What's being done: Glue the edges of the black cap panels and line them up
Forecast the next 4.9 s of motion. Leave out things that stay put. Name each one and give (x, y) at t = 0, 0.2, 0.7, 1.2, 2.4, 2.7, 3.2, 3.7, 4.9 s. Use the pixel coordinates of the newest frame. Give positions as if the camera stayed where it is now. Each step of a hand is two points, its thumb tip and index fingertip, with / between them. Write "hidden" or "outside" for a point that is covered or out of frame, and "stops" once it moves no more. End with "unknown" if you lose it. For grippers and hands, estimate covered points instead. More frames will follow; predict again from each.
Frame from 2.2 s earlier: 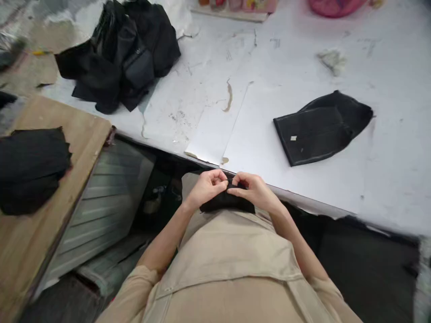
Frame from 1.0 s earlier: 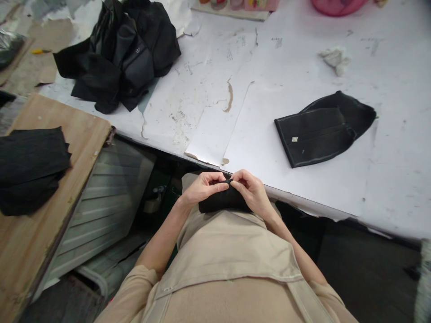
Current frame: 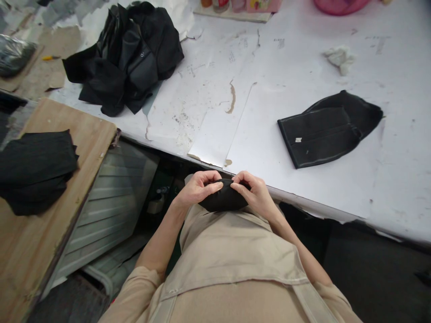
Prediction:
left hand: (223, 183)/(216, 189) (221, 184)/(214, 190) (225, 186)/(220, 192) (206, 171)/(200, 184) (207, 171)/(203, 182) (211, 173)/(209, 182) (220, 183)/(215, 184) (226, 186)/(218, 184) (228, 182)/(223, 183)
right hand: (231, 183)/(235, 187) (230, 183)/(235, 189) (228, 184)/(232, 188) (244, 184)/(248, 185) (225, 183)/(230, 183) (228, 177)/(234, 184) (224, 177)/(230, 182) (223, 180)/(227, 182) (224, 183)/(227, 185)

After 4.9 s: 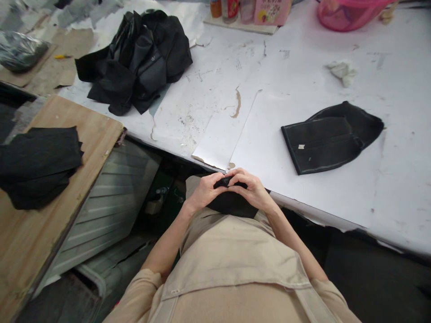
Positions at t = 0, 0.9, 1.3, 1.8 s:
left hand: (231, 185)/(226, 186) (228, 183)/(220, 191) (222, 181)/(216, 191) (209, 174)/(201, 186)
right hand: (228, 186)/(231, 188) (227, 183)/(230, 184) (230, 186)/(238, 188) (247, 181)/(252, 185)

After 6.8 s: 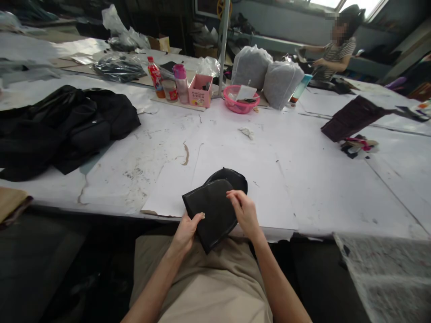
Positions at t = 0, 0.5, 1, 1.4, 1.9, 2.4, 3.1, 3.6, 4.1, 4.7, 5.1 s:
black lined cap panel with white sticker: (212, 212) (215, 242) (206, 249) (201, 235) (195, 240) (197, 236) (210, 225) (204, 238) (194, 230) (193, 235) (192, 235)
black cap panel with white sticker: (233, 180) (228, 190) (244, 182) stops
left hand: (208, 211)/(205, 208) (195, 233)/(193, 232) (189, 257)/(192, 252) (180, 250)/(184, 246) (177, 250)/(174, 245) (181, 250)/(174, 220) (184, 239)/(188, 232) (174, 223)/(171, 216) (165, 221)/(168, 220) (162, 226)/(164, 232) (157, 225)/(160, 234)
right hand: (230, 197)/(225, 200) (234, 185)/(234, 189) (245, 172)/(248, 175) (239, 216)/(225, 214) (218, 230)/(221, 225) (224, 229)/(217, 231) (227, 208)/(232, 207) (216, 215)/(214, 211) (225, 208)/(220, 199) (217, 207)/(218, 211) (217, 207)/(218, 214)

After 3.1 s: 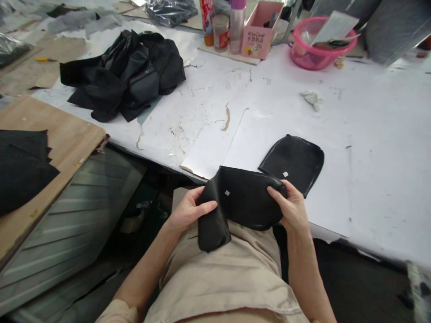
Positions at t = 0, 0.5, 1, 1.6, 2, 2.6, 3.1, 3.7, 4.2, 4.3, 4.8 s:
black lined cap panel with white sticker: (244, 198) (233, 207) (225, 197) (224, 202) (223, 201) (223, 198) (224, 199) (224, 202) (226, 199) (229, 204) (232, 208)
left hand: (217, 203)/(220, 198) (207, 185)/(205, 178) (200, 181)/(202, 180) (197, 185)/(197, 190) (193, 182)/(194, 191) (191, 183)/(190, 194) (190, 185)/(189, 193) (189, 187)/(189, 192) (203, 187)/(197, 177) (226, 197)/(222, 186) (213, 199)/(200, 209)
right hand: (266, 187)/(271, 187) (252, 190)/(249, 186) (264, 186)/(257, 175) (254, 182)/(253, 187) (254, 183)/(253, 190) (255, 182)/(253, 189) (255, 183)/(255, 191) (253, 184)/(255, 192) (245, 189)/(249, 197) (237, 193)/(242, 200) (247, 194)/(253, 201)

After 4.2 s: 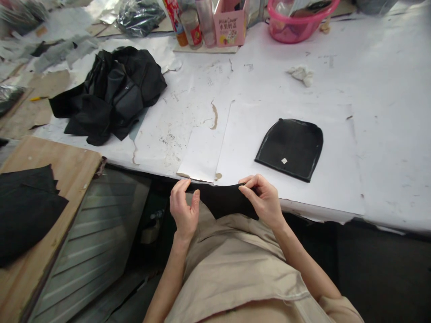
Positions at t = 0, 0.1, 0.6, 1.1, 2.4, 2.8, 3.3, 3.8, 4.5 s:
black lined cap panel with white sticker: (224, 198) (227, 203) (232, 206) (226, 211) (230, 214) stops
left hand: (200, 190)/(193, 181) (222, 197)/(218, 186) (212, 201)/(202, 212) (224, 196)/(216, 207) (225, 194)/(222, 199) (227, 196)/(224, 200) (228, 197)/(225, 202) (226, 197)/(225, 201) (224, 195)/(225, 200)
right hand: (240, 186)/(246, 192) (232, 191)/(239, 197) (242, 191)/(249, 196) (224, 203)/(233, 199) (228, 196)/(231, 193) (230, 196)/(229, 186) (230, 198)/(229, 188) (230, 197)/(229, 190) (229, 196)/(234, 199)

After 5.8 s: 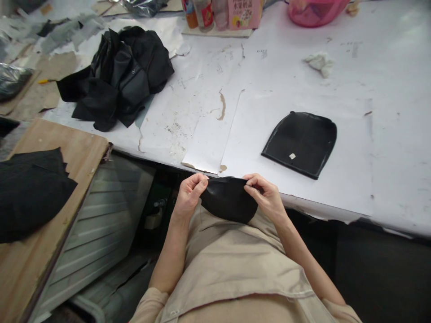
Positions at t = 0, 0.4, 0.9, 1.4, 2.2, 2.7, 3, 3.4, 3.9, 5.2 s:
black lined cap panel with white sticker: (228, 198) (229, 200) (235, 200) (236, 202) (231, 199) (231, 199) (234, 200) (236, 200) (233, 202) (235, 205)
left hand: (208, 179)/(203, 190) (207, 182)/(201, 193) (206, 184)/(199, 195) (208, 185)/(202, 196) (207, 183)/(201, 195) (207, 183)/(202, 195) (210, 188)/(213, 189) (224, 191)/(219, 193) (223, 190)/(216, 197) (232, 185)/(227, 196)
right hand: (245, 186)/(248, 191) (244, 189)/(245, 190) (252, 178)/(246, 186) unknown

